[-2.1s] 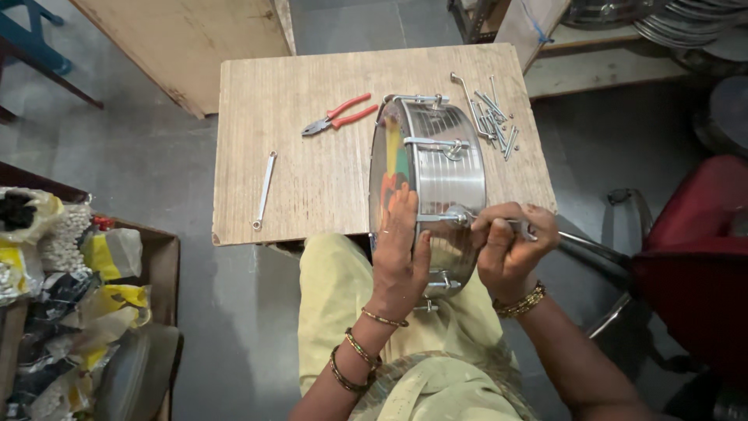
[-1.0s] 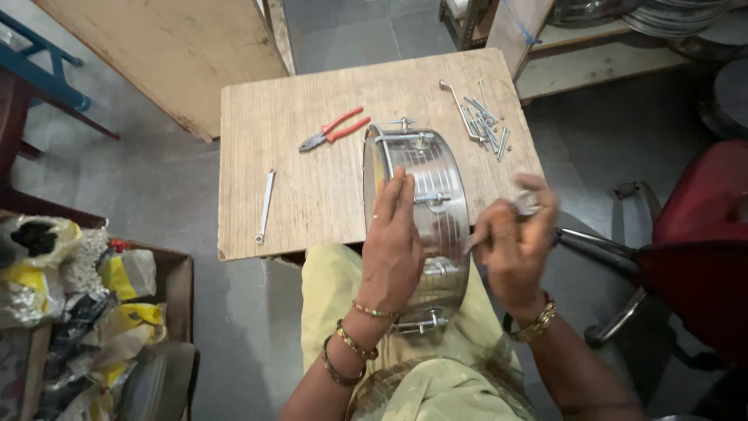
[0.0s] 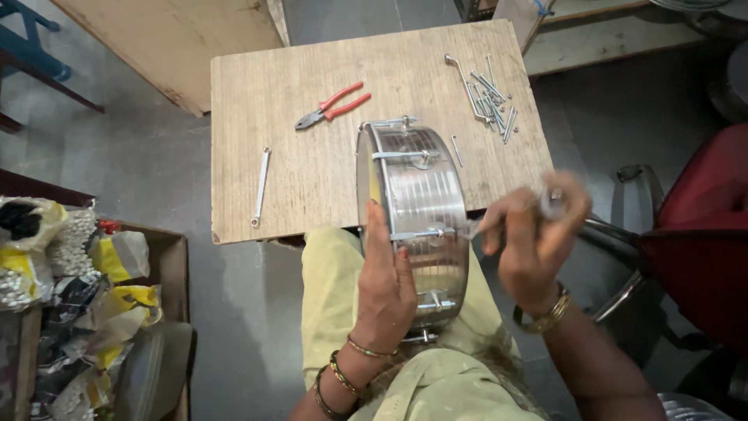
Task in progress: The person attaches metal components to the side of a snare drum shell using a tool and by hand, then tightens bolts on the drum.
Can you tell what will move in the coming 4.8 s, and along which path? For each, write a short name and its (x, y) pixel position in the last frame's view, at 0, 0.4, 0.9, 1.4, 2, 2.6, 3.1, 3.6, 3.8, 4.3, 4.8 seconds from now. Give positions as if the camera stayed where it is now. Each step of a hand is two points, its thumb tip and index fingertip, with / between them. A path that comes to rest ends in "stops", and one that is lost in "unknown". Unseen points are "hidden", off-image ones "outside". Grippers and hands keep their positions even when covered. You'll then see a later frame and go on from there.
steel snare drum: (415, 225) (415, 226) (416, 227) (394, 229) (384, 228) (370, 228) (377, 227) stops
open-end wrench: (512, 216) (455, 198) (490, 247) (441, 171) (402, 175) (404, 197) (421, 204) (397, 167) (433, 177) (399, 169) (414, 207)
left hand: (400, 251)/(375, 205) (401, 255)/(374, 211) (403, 251)/(375, 209) (368, 241)/(339, 199) (356, 242)/(327, 200) (340, 239)/(309, 201) (347, 239)/(316, 202) stops
right hand: (503, 204)/(524, 178) (451, 181)/(448, 151) (478, 233)/(500, 218) (437, 154)/(443, 114) (393, 159)/(388, 120) (394, 186)/(394, 147) (416, 192)/(433, 161) (384, 145)/(378, 116) (423, 169)/(435, 134) (386, 150)/(378, 120) (409, 191)/(415, 167)

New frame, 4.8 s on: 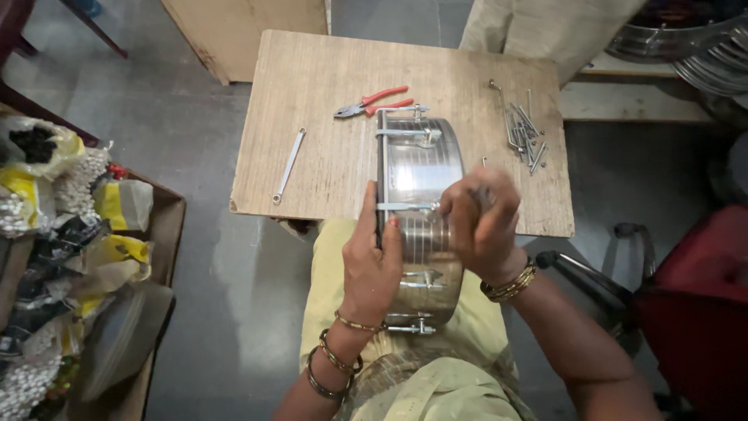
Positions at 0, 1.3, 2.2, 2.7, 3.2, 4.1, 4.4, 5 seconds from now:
steel snare drum: (421, 218) (412, 219) (421, 218) (419, 216) (420, 215) (423, 202) (430, 204) (435, 205)
open-end wrench: (465, 201) (464, 154) (482, 172) (450, 150) (467, 185) (469, 244) (473, 209) (518, 232)
left hand: (392, 218)/(368, 178) (383, 215)/(359, 178) (392, 218)/(365, 180) (389, 212)/(363, 172) (392, 216)/(367, 176) (393, 176)/(366, 141) (407, 184)/(380, 144) (410, 177)/(386, 141)
right hand: (462, 186)/(477, 163) (463, 141)/(469, 104) (476, 153)/(490, 122) (442, 131)/(445, 94) (461, 166)/(479, 135) (469, 244)/(489, 226) (469, 199)/(478, 162) (511, 215)/(523, 196)

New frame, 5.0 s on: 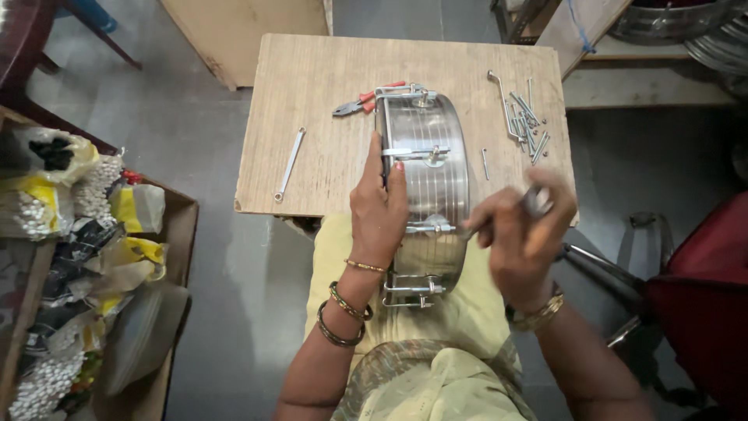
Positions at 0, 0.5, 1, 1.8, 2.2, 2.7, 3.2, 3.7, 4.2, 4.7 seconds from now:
steel snare drum: (423, 194) (418, 192) (409, 187) (391, 210) (387, 209) (379, 226) (398, 202) (417, 183) (447, 170) (440, 175)
open-end wrench: (503, 216) (457, 185) (453, 235) (520, 181) hidden hidden hidden hidden (534, 155) (544, 187)
left hand: (398, 167)/(373, 133) (395, 164)/(369, 125) (378, 160)/(353, 125) (350, 187)/(324, 155) (305, 211)/(282, 177) (303, 209)/(298, 189) (332, 219)/(318, 188) (365, 194)/(337, 157) (416, 182)/(390, 148) (412, 181)/(392, 165)
right hand: (495, 200)/(505, 180) (451, 177)/(460, 142) (447, 228)/(454, 220) (528, 160)/(527, 139) (461, 209)/(453, 209) (435, 218)/(428, 211) (452, 179)/(433, 179) (457, 165)/(447, 166) (541, 145)/(535, 144) (559, 170)/(583, 151)

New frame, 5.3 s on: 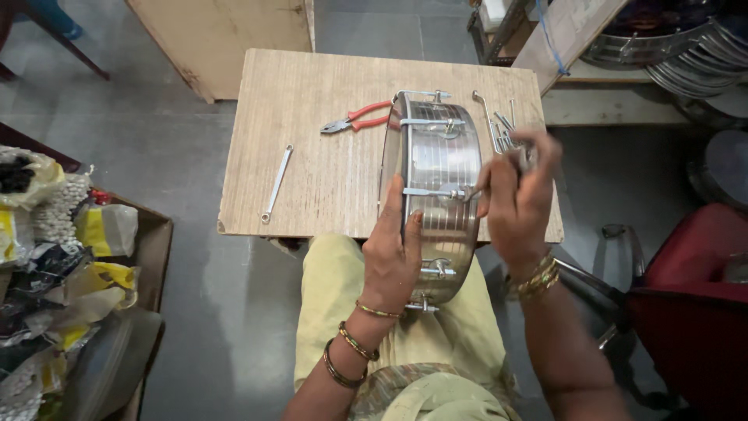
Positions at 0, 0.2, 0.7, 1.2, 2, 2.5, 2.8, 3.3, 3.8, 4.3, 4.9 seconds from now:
open-end wrench: (493, 175) (478, 156) (500, 180) (510, 212) (503, 212) (502, 156) (495, 217) (510, 165) (493, 181) (482, 209) (501, 168)
right hand: (495, 162)/(507, 144) (487, 121)/(487, 102) (494, 168)/(514, 145) (507, 201)/(531, 191) (498, 204)/(515, 198) (509, 137)/(520, 102) (495, 217)/(521, 193) (510, 155)/(539, 117) (482, 174)/(506, 132) (486, 201)/(485, 200) (501, 152)/(517, 114)

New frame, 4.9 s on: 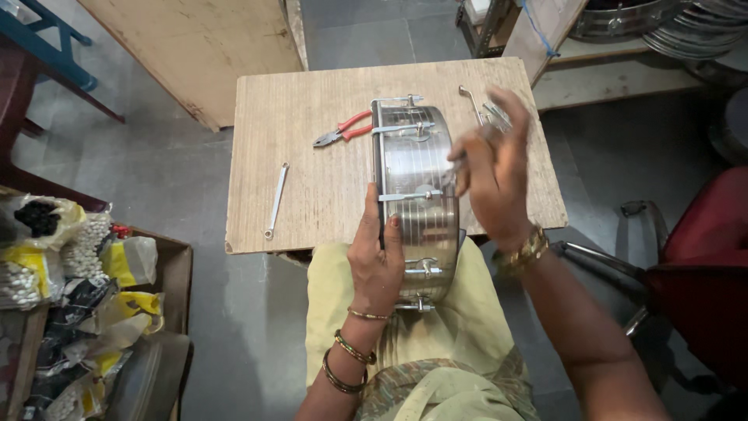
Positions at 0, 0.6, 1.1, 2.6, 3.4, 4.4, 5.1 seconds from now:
open-end wrench: (470, 158) (438, 149) (447, 167) (458, 174) (451, 175) (434, 150) (442, 169)
right hand: (467, 142)/(478, 103) (432, 130)/(432, 94) (438, 163)/(445, 127) (449, 168)/(464, 126) (446, 165)/(454, 127) (424, 140)/(422, 94) (437, 164)/(445, 119)

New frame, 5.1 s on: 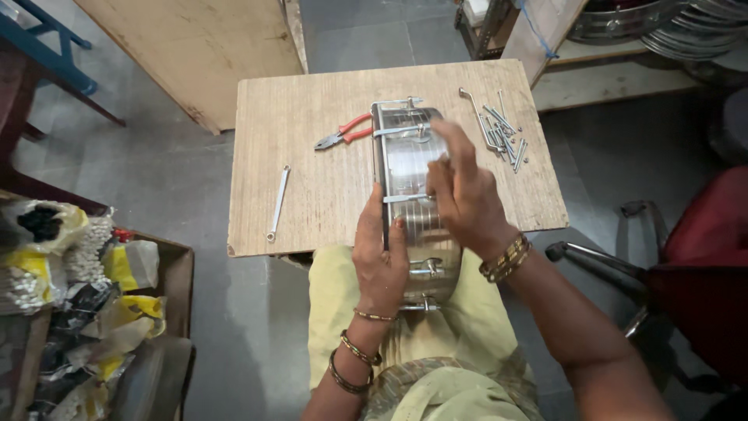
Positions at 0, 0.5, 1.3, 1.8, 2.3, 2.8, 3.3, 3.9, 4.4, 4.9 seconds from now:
open-end wrench: (439, 171) (465, 182) (457, 188) (483, 189) (450, 187) (456, 209) (461, 228) (461, 226) (456, 217) (461, 216)
left hand: (397, 221)/(378, 187) (400, 223)/(380, 191) (406, 234)/(386, 199) (407, 235)/(387, 199) (401, 240)/(380, 206) (397, 236)/(377, 201) (399, 240)/(381, 206) (396, 237)/(378, 203) (398, 236)/(380, 202) (410, 235)/(377, 200)
right hand: (435, 166)/(442, 123) (459, 172)/(479, 135) (464, 176)/(469, 157) (478, 183)/(486, 163) (443, 190)/(453, 151) (440, 204)/(453, 181) (465, 225)/(451, 223) (452, 229)/(444, 225) (454, 215)/(442, 221) (461, 220)/(459, 217)

